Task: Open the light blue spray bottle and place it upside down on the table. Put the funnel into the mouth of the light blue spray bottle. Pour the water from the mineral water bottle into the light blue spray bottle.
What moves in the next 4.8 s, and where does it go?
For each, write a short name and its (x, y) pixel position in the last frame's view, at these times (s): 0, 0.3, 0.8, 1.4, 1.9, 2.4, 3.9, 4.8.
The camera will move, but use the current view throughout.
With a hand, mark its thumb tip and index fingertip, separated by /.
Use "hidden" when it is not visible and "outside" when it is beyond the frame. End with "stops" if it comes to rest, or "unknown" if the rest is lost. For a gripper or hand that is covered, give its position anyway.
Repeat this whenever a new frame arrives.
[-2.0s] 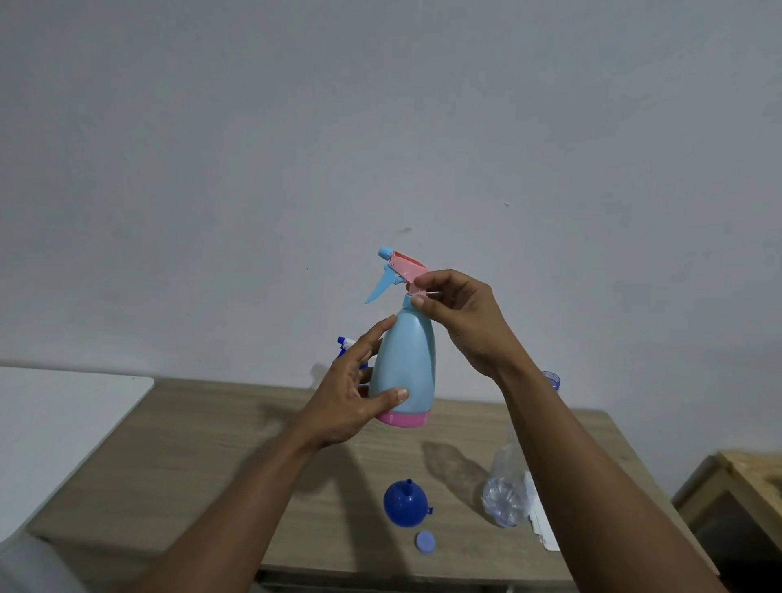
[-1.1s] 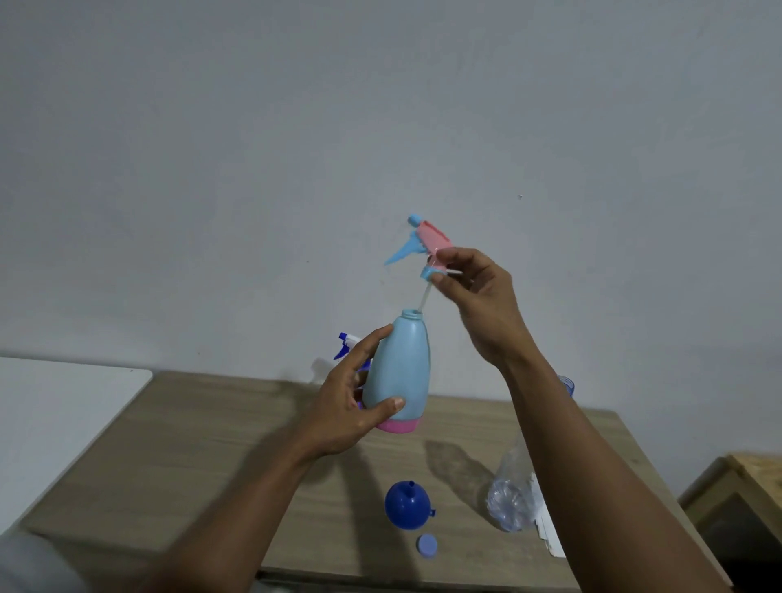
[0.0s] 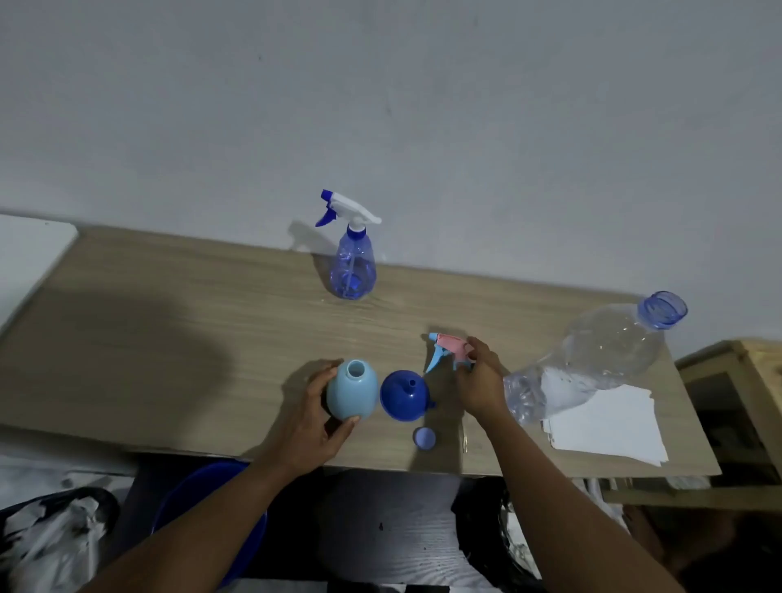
light blue spray bottle body: (352, 391) (357, 389) (360, 389) (363, 391) (365, 393) (364, 398) (371, 428) (364, 435)
blue funnel: (404, 395) (404, 395) (406, 395) (424, 361) (388, 338) (378, 355) (375, 363) (372, 364)
clear plastic water bottle: (593, 355) (593, 355) (593, 355) (593, 355) (593, 355) (593, 355) (581, 365) (571, 423)
left hand: (354, 417)/(334, 366) (355, 414)/(337, 361) (357, 415)/(342, 361) (364, 418)/(341, 369) (365, 423)/(348, 376) (362, 422)/(346, 376) (390, 405)/(372, 353) (392, 406)/(374, 353)
right hand: (463, 359)/(463, 343) (459, 362)/(460, 348) (435, 415)/(427, 408) (457, 369)/(450, 380) (430, 348)/(415, 341) (420, 360)/(401, 358) (559, 364)/(630, 331) (489, 437)/(487, 337)

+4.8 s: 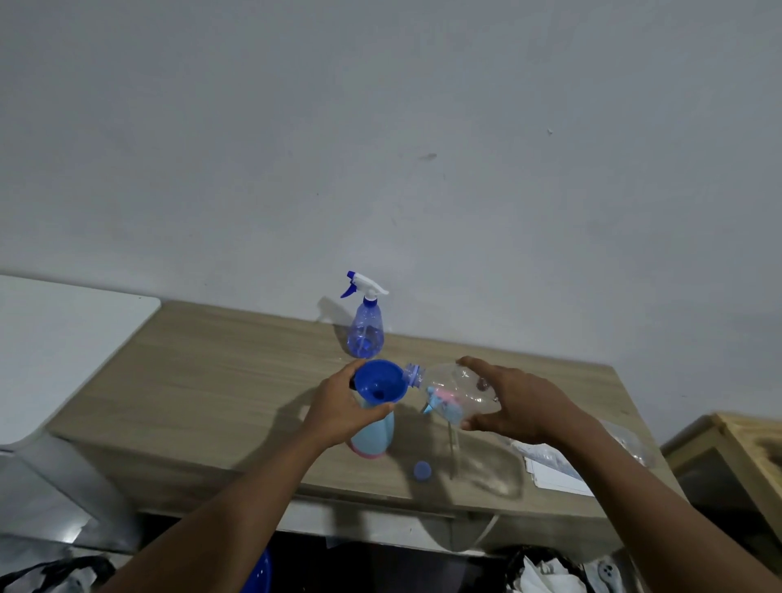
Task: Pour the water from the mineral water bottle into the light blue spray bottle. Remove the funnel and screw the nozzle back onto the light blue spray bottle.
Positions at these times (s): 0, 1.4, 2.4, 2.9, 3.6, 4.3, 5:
light blue spray bottle body: (373, 430) (372, 429) (373, 431) (374, 430) (374, 424) (353, 425) (355, 424)
blue funnel: (380, 381) (380, 380) (379, 384) (378, 384) (393, 377) (397, 401) (390, 420)
clear plastic water bottle: (519, 413) (531, 409) (523, 394) stops
left hand: (394, 408)/(381, 370) (393, 406)/(384, 368) (392, 409)/(377, 368) (392, 409)/(373, 365) (381, 431)/(360, 383) (362, 445)/(346, 406) (367, 444)/(352, 403)
right hand: (461, 421)/(457, 353) (454, 413)/(450, 350) (511, 395)/(558, 364) (436, 387)/(430, 393) (419, 376)/(413, 386) (419, 412)/(412, 417) (439, 401)/(450, 387)

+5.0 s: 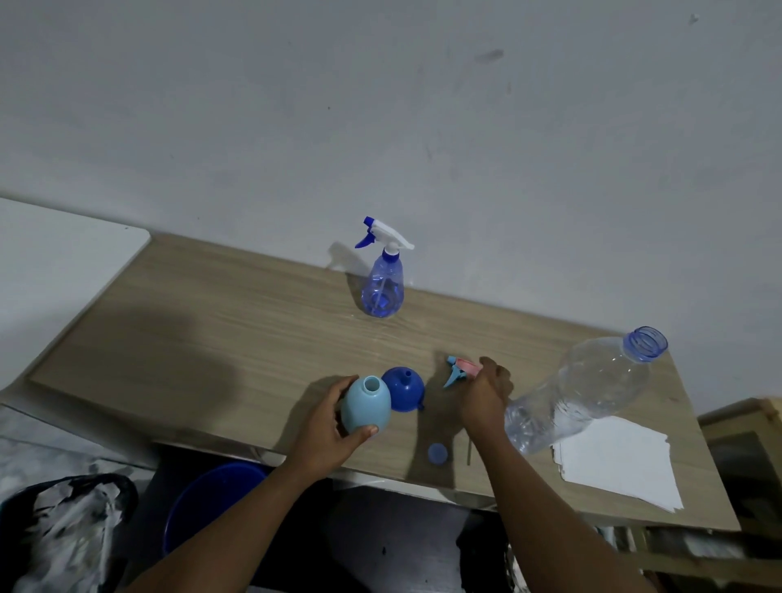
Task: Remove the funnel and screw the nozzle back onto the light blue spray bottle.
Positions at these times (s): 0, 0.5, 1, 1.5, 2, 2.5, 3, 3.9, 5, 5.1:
light blue spray bottle body: (365, 406) (366, 407) (382, 393) (438, 383) (478, 380) (524, 393) (512, 390) (528, 395) (522, 362) (515, 360)
pink and blue spray nozzle: (466, 368) (459, 368) (492, 263) (636, 119) (593, 217) (637, 217) (660, 217) (763, 207) (663, 167) (654, 172)
left hand: (378, 430)/(362, 381) (378, 430)/(362, 380) (396, 417)/(375, 361) (456, 416)/(445, 344) (509, 423)/(487, 315) (553, 427)/(532, 314) (531, 409)/(518, 307) (564, 405)/(567, 300) (560, 382)/(553, 269) (556, 381)/(545, 268)
right hand: (463, 380)/(477, 364) (458, 372)/(464, 375) (496, 287)/(490, 272) (615, 189)/(647, 143) (587, 270)/(583, 226) (638, 274)/(616, 236) (628, 295)/(622, 247) (708, 309)/(680, 248) (637, 261)/(645, 180) (618, 261)/(636, 178)

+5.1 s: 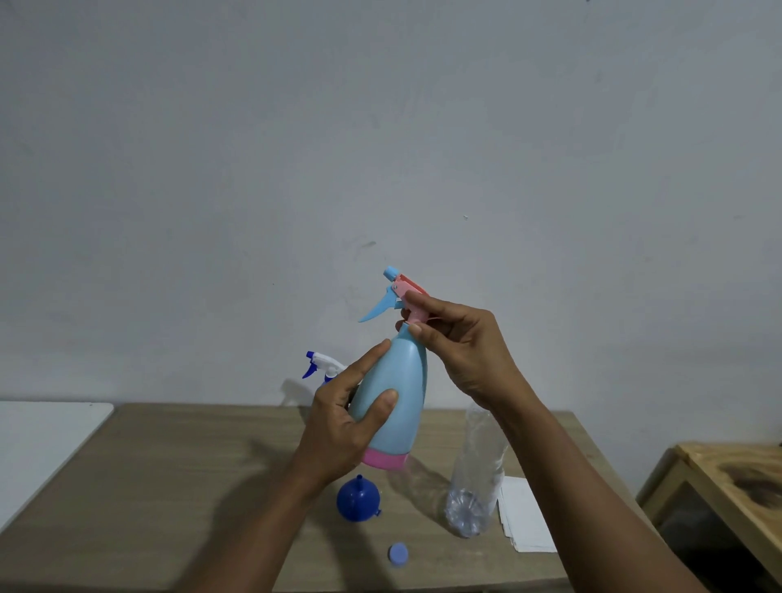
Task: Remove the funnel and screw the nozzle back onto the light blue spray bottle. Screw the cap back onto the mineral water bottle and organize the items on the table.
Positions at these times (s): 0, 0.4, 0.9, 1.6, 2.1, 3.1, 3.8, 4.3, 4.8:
light blue spray bottle body: (393, 400) (394, 405) (413, 480) outside (389, 411) (369, 406) stops
pink and blue spray nozzle: (407, 291) (414, 305) (417, 385) (428, 472) (388, 364) (367, 367) stops
small blue bottle cap: (398, 554) (398, 554) (398, 554) (398, 554) (398, 554) (398, 554) (468, 558) (520, 376) (497, 387)
left hand: (393, 388)/(385, 340) (385, 394)/(375, 359) (325, 460)/(310, 444) (306, 512)/(280, 499) (307, 511)/(279, 498) (310, 514)/(279, 496) (391, 586)/(369, 563) (489, 446)/(460, 406) (494, 422)/(479, 393)
right hand: (413, 329)/(407, 294) (397, 316)/(408, 301) (403, 386)/(394, 388) (417, 465)/(423, 477) (381, 370)/(385, 368) (399, 485)/(394, 477) (462, 558)/(464, 543) (527, 383)/(518, 367) (510, 387)/(493, 377)

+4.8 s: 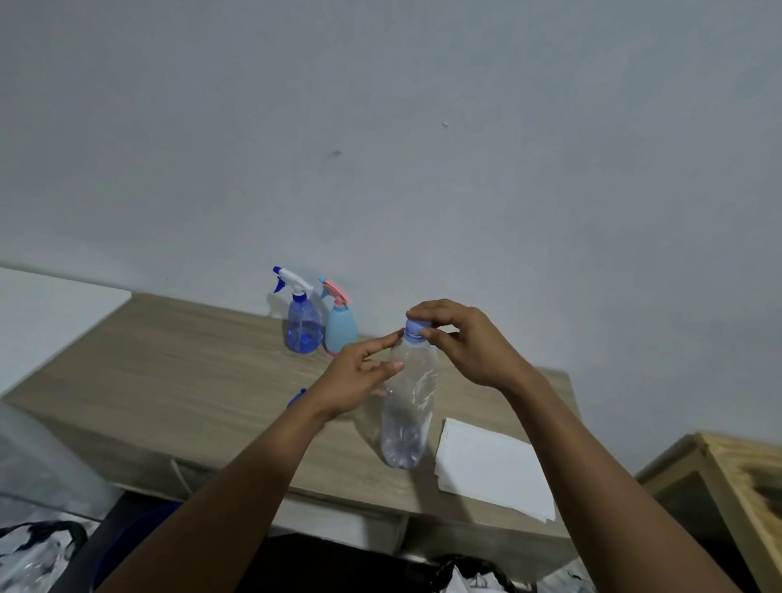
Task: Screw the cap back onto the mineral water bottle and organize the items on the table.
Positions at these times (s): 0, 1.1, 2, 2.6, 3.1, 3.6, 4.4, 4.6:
blue funnel: (297, 399) (297, 399) (297, 399) (297, 399) (305, 405) (366, 356) (380, 348) (378, 349)
clear plastic water bottle: (409, 397) (415, 398) (417, 402) (417, 396) (410, 393) (430, 316) (418, 301) (418, 301)
small blue bottle cap: (417, 326) (422, 328) (425, 328) (425, 334) (420, 337) (440, 263) (426, 244) (426, 244)
left hand: (404, 363)/(403, 331) (403, 365)/(397, 338) (403, 365)/(399, 340) (365, 392)/(357, 375) (313, 416)/(300, 392) (359, 365)/(355, 341) (377, 363)/(363, 330) (398, 403)/(391, 380)
right hand: (425, 328)/(410, 315) (416, 327)/(406, 310) (405, 337)/(414, 326) (408, 426)/(433, 390) (371, 444)/(404, 413) (388, 362)/(417, 350) (420, 351)/(459, 331) (477, 405)/(498, 386)

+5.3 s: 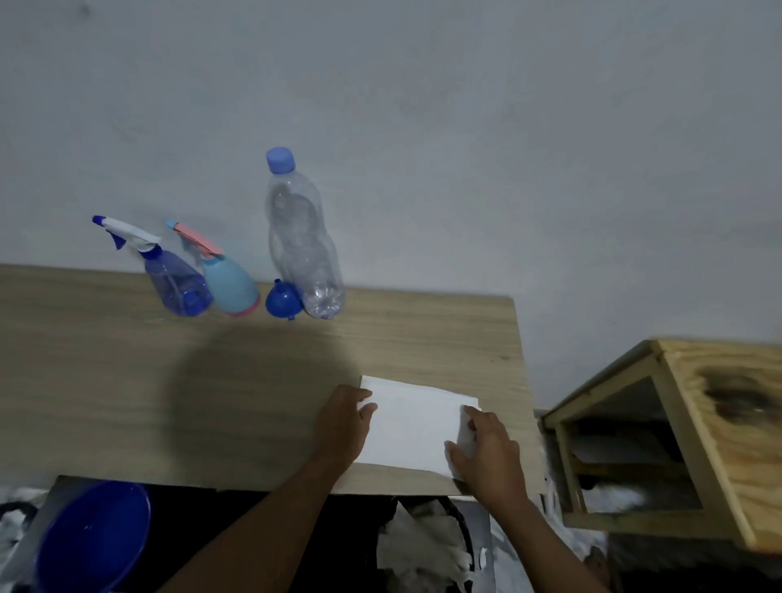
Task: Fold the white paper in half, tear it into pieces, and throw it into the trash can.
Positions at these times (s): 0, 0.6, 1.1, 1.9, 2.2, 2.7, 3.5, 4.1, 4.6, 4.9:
white paper sheet: (413, 425) (413, 425) (417, 425) (415, 426) (373, 405) (166, 411) (79, 359) (140, 365) (259, 362) (280, 385)
left hand: (371, 407)/(366, 396) (368, 400)/(368, 402) (370, 423)/(376, 402) (362, 399)/(349, 404) (312, 396)/(314, 379) (113, 434)/(115, 406) (57, 381)/(44, 356) (118, 382)/(111, 361) (248, 388)/(238, 365) (265, 412)/(259, 375)
right hand: (448, 442)/(462, 408) (450, 438)/(465, 404) (450, 439)/(465, 406) (475, 423)/(477, 422) (445, 389)/(437, 388) (202, 420)/(205, 379) (95, 356)/(102, 328) (149, 365)/(155, 333) (267, 370)/(276, 337) (288, 397)/(302, 361)

